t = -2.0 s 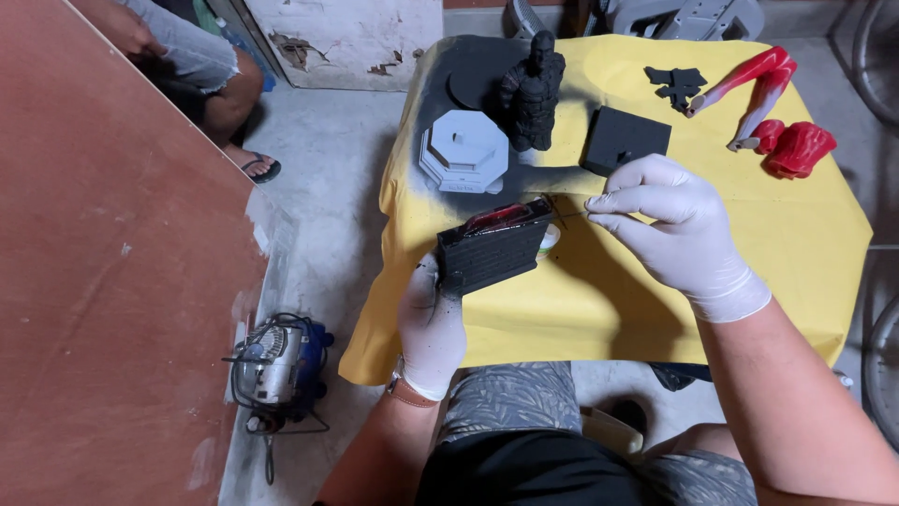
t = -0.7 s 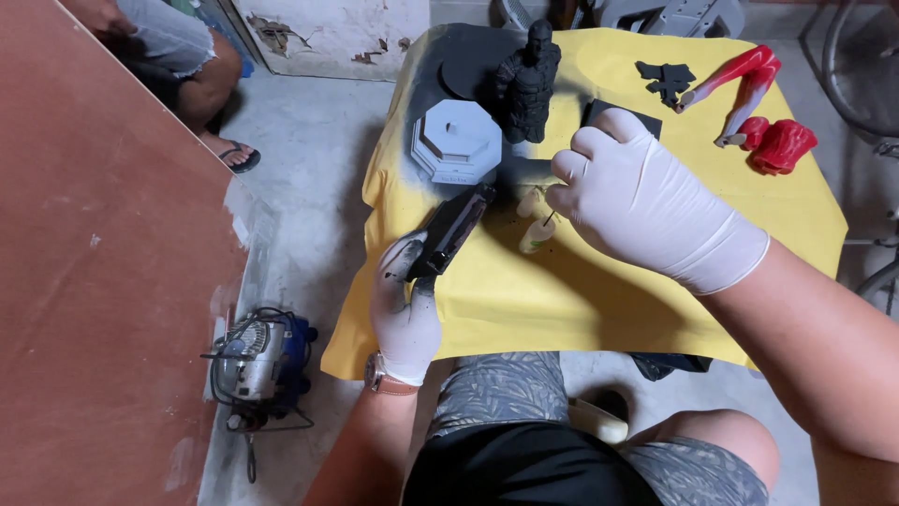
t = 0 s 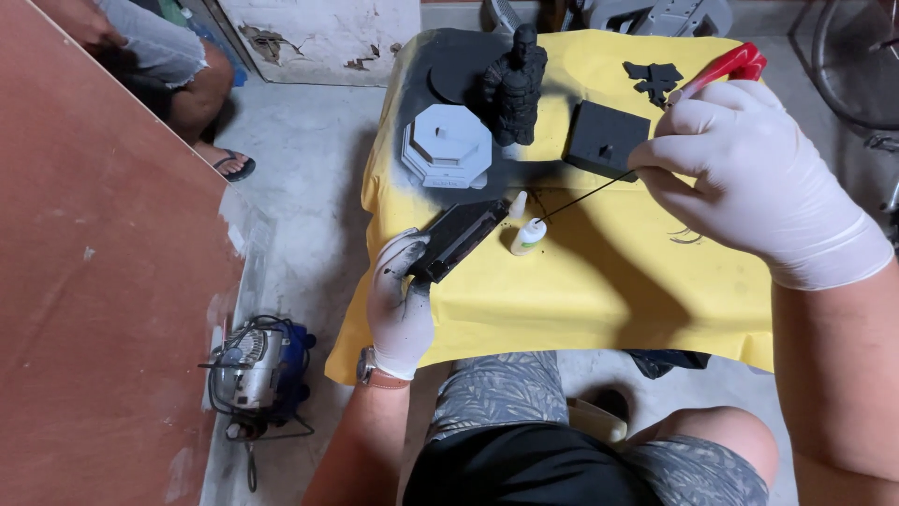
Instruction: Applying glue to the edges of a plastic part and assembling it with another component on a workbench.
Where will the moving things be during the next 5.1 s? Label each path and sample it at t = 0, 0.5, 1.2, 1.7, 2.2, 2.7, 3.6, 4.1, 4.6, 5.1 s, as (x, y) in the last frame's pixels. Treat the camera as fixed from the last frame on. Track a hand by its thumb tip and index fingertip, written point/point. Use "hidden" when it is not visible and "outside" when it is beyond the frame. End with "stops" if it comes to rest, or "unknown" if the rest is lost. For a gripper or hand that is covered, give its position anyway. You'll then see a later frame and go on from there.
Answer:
black brick-textured panel with red tab: (458, 239) (472, 246) (483, 252) (489, 251) stops
thin metal applicator rod: (601, 187) (608, 185) (576, 203) (557, 220) (563, 223) (573, 234) (570, 223) (566, 229) (578, 223) (576, 229)
left hand: (419, 270)/(427, 244) (430, 277)/(440, 247) (442, 273)/(451, 257) (449, 269)/(458, 250) (448, 271)/(461, 248) (450, 277)/(462, 258) (441, 274)/(460, 253) (448, 268)/(463, 250) (427, 281)/(445, 257) (434, 279)/(449, 257)
right hand: (650, 152)/(644, 167) (662, 150)/(670, 156) (598, 186)/(596, 192) (583, 201)/(580, 210) (591, 210)/(586, 217) (602, 224)/(602, 239) (595, 211)/(594, 225) (587, 220)/(588, 233) (617, 207)/(612, 217) (611, 215)/(606, 221)

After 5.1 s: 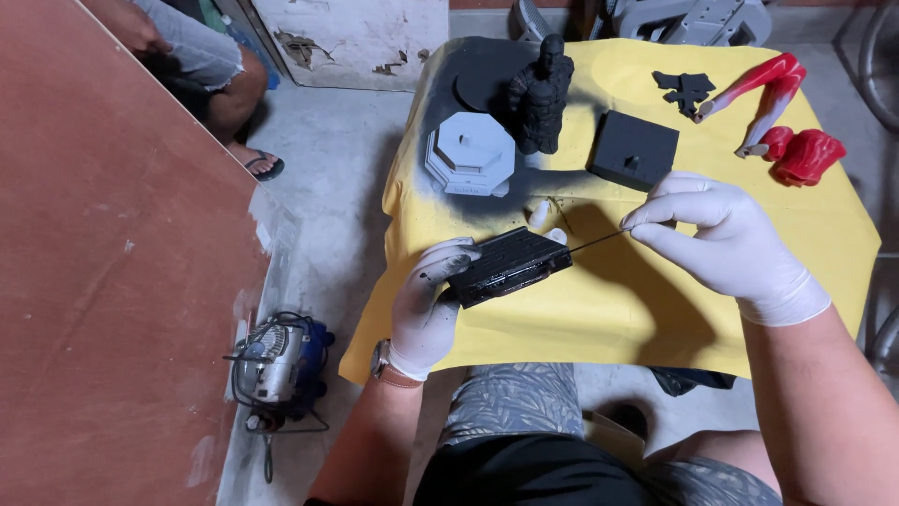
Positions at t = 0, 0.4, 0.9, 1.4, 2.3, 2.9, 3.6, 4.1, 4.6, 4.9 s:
black brick-textured panel with red tab: (508, 264) (507, 265) (501, 264) (493, 261) (471, 217) (460, 217) (464, 223) (466, 220) (478, 223) (492, 230)
thin metal applicator rod: (597, 240) (597, 242) (604, 235) (613, 233) (591, 227) (639, 219) (559, 225) (593, 207) (639, 189) (607, 191)
left hand: (452, 284)/(469, 263) (455, 280)/(467, 264) (447, 280)/(462, 267) (443, 278)/(452, 261) (444, 257)/(439, 230) (438, 259)/(434, 228) (443, 258)/(437, 233) (442, 252)/(435, 229) (450, 256)/(444, 235) (465, 261)/(458, 235)
right hand: (634, 227)/(628, 233) (634, 228)/(629, 233) (647, 223)/(644, 228) (661, 221)/(660, 225) (636, 237)/(633, 245) (703, 195)/(698, 208) (601, 193)/(608, 220) (634, 170)/(643, 190) (709, 156)/(705, 166) (678, 157)/(680, 168)

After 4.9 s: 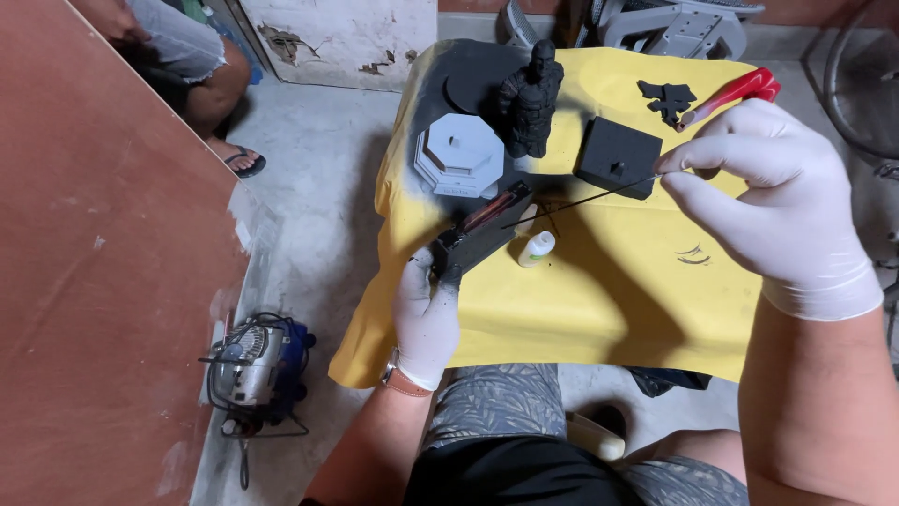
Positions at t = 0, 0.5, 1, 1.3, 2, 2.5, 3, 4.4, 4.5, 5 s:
black brick-textured panel with red tab: (482, 232) (490, 238) (482, 230) (474, 228) (464, 231) (462, 231) (455, 220) (437, 212) stops
thin metal applicator rod: (597, 195) (579, 193) (550, 198) (528, 207) (541, 190) (542, 188) (500, 221) (502, 231) (502, 225) (540, 202)
left hand: (454, 263)/(448, 237) (460, 271)/(454, 240) (455, 267)/(447, 238) (451, 258)/(441, 235) (437, 258)/(435, 237) (434, 259)/(433, 239) (436, 257)/(423, 234) (430, 257)/(410, 237) (430, 256)/(408, 239) (425, 262)/(407, 239)
right hand: (667, 164)/(669, 175) (638, 169)/(635, 175) (609, 183)/(607, 187) (586, 196)/(585, 195) (604, 178)/(602, 182) (603, 177)/(603, 181) (549, 211)/(550, 210) (554, 232)/(553, 233) (556, 230)/(554, 231) (597, 220)/(588, 225)

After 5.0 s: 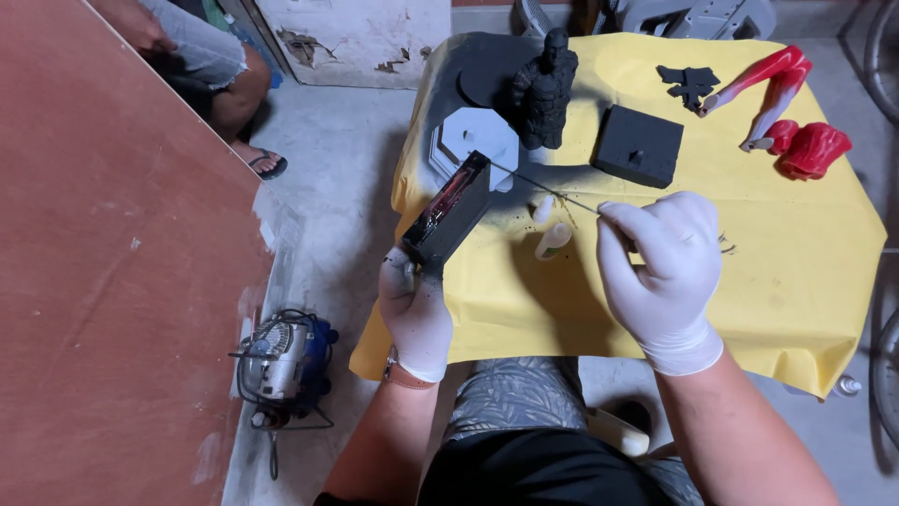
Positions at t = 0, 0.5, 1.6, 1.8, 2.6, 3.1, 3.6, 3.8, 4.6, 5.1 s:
black brick-textured panel with red tab: (449, 212) (452, 213) (394, 259) (405, 264) (419, 287) (392, 281) (439, 249) (449, 240) (425, 220) (441, 220)
thin metal applicator rod: (553, 193) (551, 197) (535, 283) (503, 296) (512, 233) (701, 225) (654, 234) (657, 237) (670, 235) (670, 235)
black square block with peg: (638, 146) (638, 146) (638, 146) (638, 146) (638, 146) (638, 146) (638, 146) (638, 146) (637, 146) (670, 116)
left hand: (441, 256)/(423, 234) (444, 251)/(431, 235) (380, 207)/(447, 230) (398, 221)/(461, 237) (453, 247)/(486, 274) (363, 249)/(425, 242) (409, 235)/(397, 208) (411, 245)/(415, 217) (410, 250)/(387, 211) (419, 254)/(404, 219)
right hand: (612, 209)/(603, 215) (614, 214)/(598, 220) (609, 270)/(605, 280) (580, 282)/(577, 286) (592, 195)/(586, 203) (734, 240)/(732, 230) (673, 260)/(678, 250) (688, 254)/(691, 243) (639, 201)/(653, 105) (663, 165)/(692, 84)

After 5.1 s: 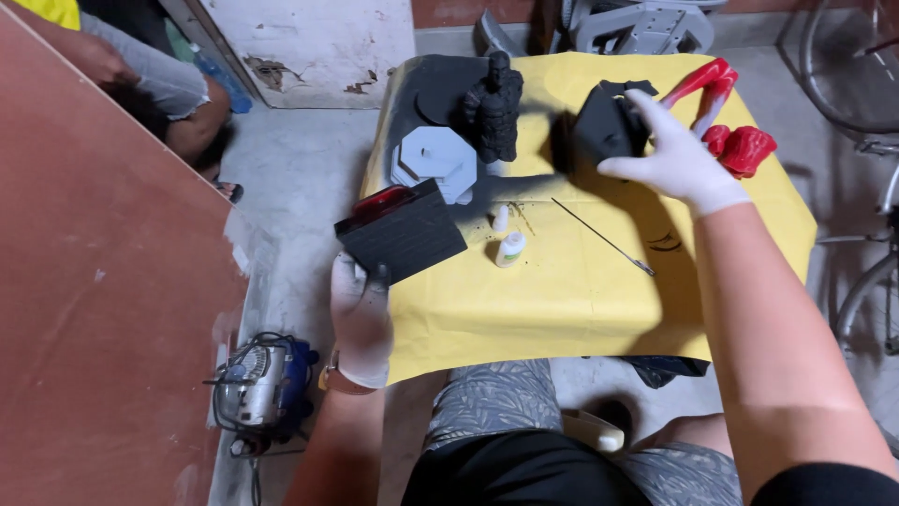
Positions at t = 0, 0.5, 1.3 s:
black brick-textured panel with red tab: (402, 233) (508, 231) (704, 308)
black square block with peg: (610, 126) (772, 213) (840, 387)
left hand: (382, 267)/(366, 234) (475, 258)/(464, 220) (630, 321)/(666, 325)
right hand: (607, 172)/(627, 97) (808, 240)/(764, 193) (847, 421)/(823, 372)

